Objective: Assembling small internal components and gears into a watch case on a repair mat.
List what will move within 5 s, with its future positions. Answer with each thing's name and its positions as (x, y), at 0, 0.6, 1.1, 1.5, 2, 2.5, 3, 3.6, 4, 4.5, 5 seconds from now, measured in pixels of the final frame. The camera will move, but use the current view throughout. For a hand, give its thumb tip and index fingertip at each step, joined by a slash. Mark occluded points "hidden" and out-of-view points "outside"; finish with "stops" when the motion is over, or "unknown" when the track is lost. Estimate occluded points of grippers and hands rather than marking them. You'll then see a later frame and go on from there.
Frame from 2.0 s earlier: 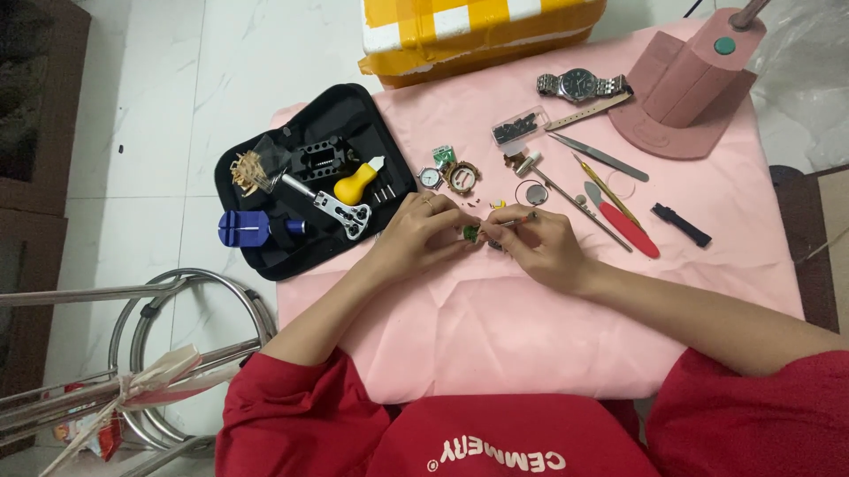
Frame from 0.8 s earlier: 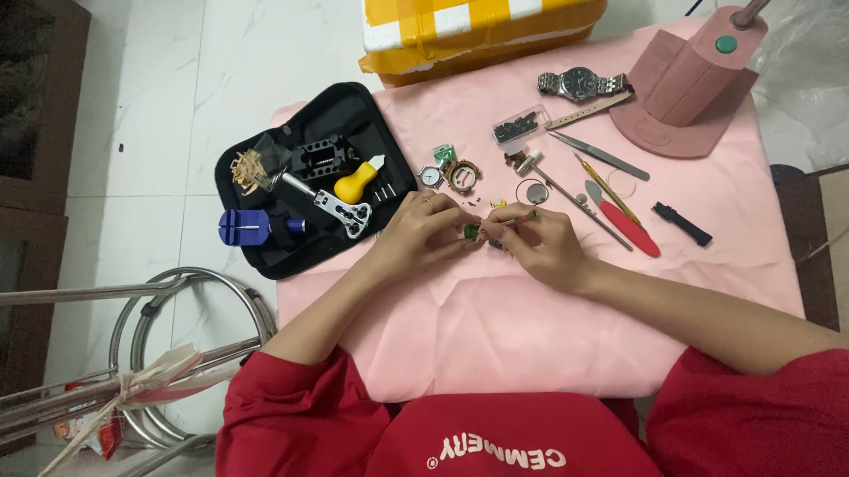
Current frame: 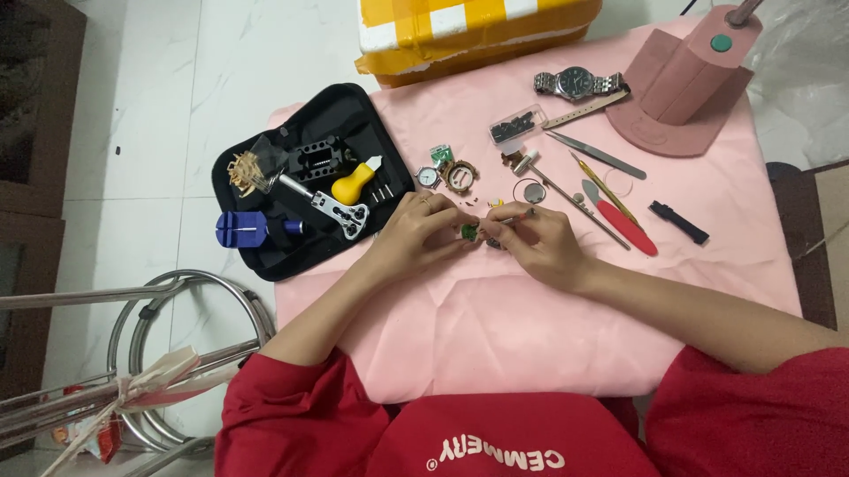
thin metal precision screwdriver: (508, 220) (500, 219) (499, 218) (492, 226) (485, 230) (484, 220) (482, 225) (483, 222) (485, 223) (490, 229) (490, 232)
right hand: (493, 223)/(489, 231) (482, 221)/(486, 227) (482, 220)/(486, 225) (474, 230)/(483, 230) (473, 231)/(476, 229) (475, 224)/(481, 225) (474, 229)/(481, 230) stops

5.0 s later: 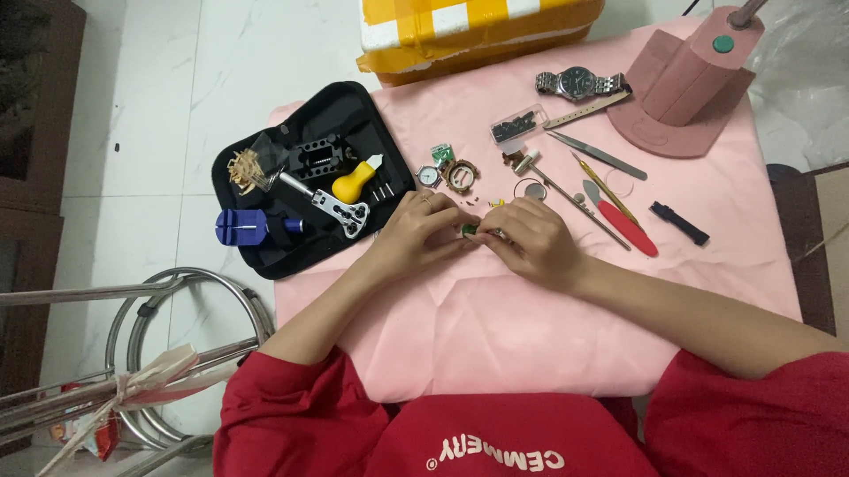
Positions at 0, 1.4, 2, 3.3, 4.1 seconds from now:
thin metal precision screwdriver: (491, 232) (500, 218) (493, 228) (489, 225) (486, 224)

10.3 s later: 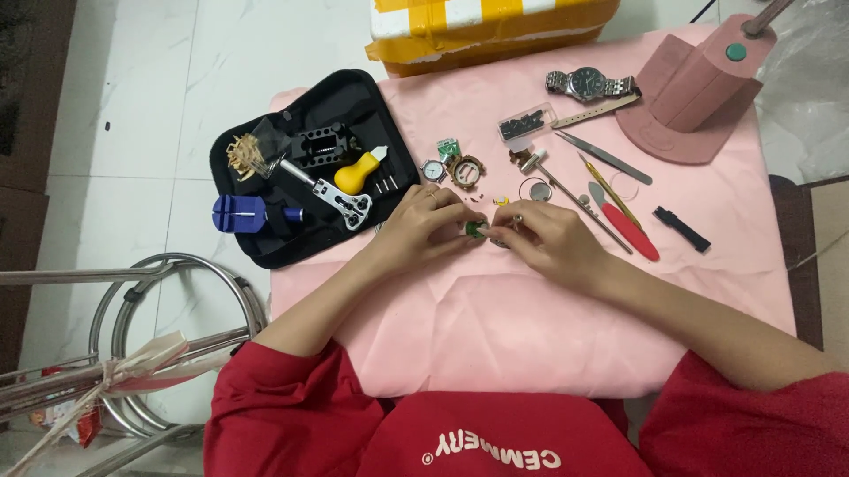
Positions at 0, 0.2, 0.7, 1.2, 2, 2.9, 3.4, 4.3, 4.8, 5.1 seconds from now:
right hand: (495, 230)/(495, 221) (497, 229)/(495, 222) (496, 231)/(489, 218) (509, 219)/(504, 219) (515, 226)/(509, 227) (511, 229)/(501, 229) (495, 225)/(487, 232) (492, 221)/(494, 230) (500, 225)/(494, 229) (500, 227)/(494, 233)

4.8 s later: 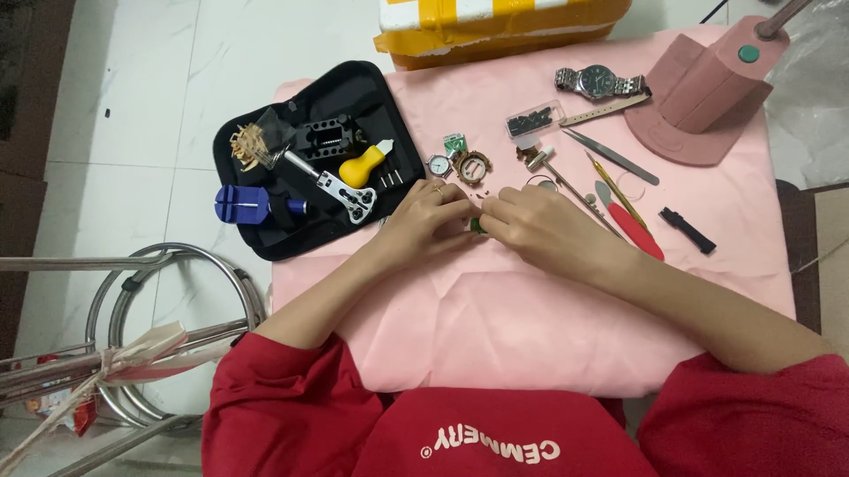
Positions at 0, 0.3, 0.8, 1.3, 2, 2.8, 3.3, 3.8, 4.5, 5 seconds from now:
thin metal precision screwdriver: hidden hidden hidden hidden (516, 155) (508, 166) (505, 168) stops
right hand: (506, 222)/(500, 226) (506, 223)/(500, 229) (502, 219)/(496, 224) (497, 222)/(495, 222) (496, 153)/(514, 160) (492, 160)/(504, 166) (489, 164)/(501, 168) stops

